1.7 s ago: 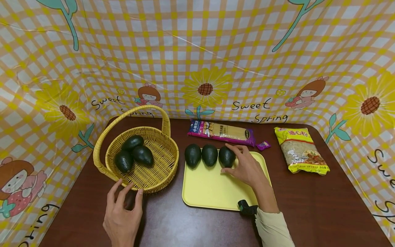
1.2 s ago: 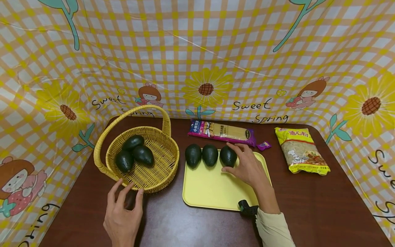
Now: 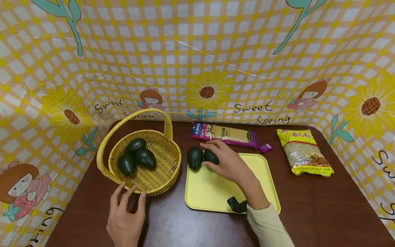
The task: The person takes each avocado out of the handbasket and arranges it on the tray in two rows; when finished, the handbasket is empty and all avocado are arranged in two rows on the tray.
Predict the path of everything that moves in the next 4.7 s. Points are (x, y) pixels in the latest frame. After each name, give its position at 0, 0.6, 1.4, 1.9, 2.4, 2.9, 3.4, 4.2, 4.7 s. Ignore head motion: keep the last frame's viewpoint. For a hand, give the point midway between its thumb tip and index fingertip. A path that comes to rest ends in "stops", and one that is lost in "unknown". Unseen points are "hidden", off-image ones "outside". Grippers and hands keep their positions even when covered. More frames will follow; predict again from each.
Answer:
right hand: (212, 154) (190, 157) (177, 156) (170, 155) (161, 158) (152, 160) (155, 162) (158, 164) (160, 161)

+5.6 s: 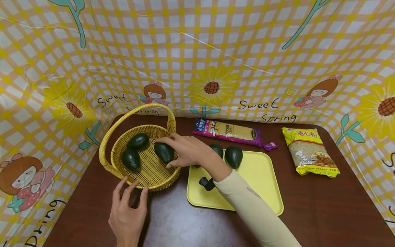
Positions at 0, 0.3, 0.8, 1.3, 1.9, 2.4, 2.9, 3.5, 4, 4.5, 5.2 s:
dark green avocado: (164, 152) (169, 152) (178, 154) (186, 157) (192, 162) (196, 168) (198, 175) (197, 180) (196, 179) (193, 184) (193, 184)
right hand: (172, 154) (177, 154) (185, 155) (194, 158) (200, 163) (203, 170) (206, 176) (205, 180) (206, 179) (205, 175) (191, 165)

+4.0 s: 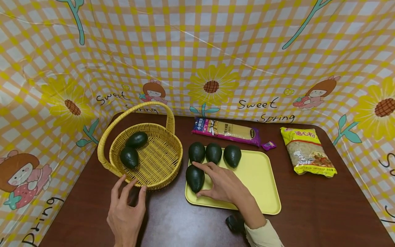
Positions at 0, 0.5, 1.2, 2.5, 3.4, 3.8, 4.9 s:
right hand: (205, 178) (204, 174) (190, 164) (154, 159) (140, 158) stops

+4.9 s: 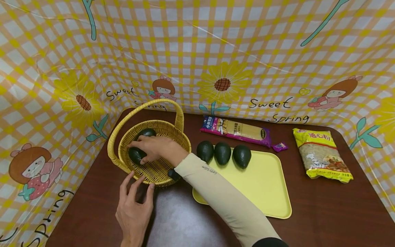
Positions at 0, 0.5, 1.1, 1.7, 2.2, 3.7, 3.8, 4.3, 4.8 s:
dark green avocado: (138, 156) (138, 157) (138, 158) (139, 158) (143, 156) (154, 154) (155, 154) (161, 156) (166, 158)
right hand: (146, 154) (146, 156) (147, 158) (149, 158) (152, 157) (163, 155) (164, 155) (170, 158) (175, 159)

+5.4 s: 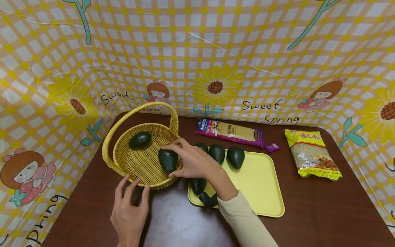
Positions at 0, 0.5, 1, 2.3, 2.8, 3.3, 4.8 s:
dark green avocado: (168, 160) (176, 161) (183, 163) (204, 171) (208, 173) (213, 175) (217, 182)
right hand: (176, 161) (184, 162) (191, 164) (212, 171) (217, 174) (221, 176) (225, 182)

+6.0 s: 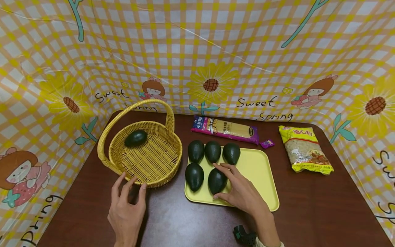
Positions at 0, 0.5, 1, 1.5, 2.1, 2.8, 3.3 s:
dark green avocado: (217, 180) (226, 181) stops
right hand: (223, 179) (223, 177) (218, 174) (209, 166) (198, 158) (182, 152) (172, 150)

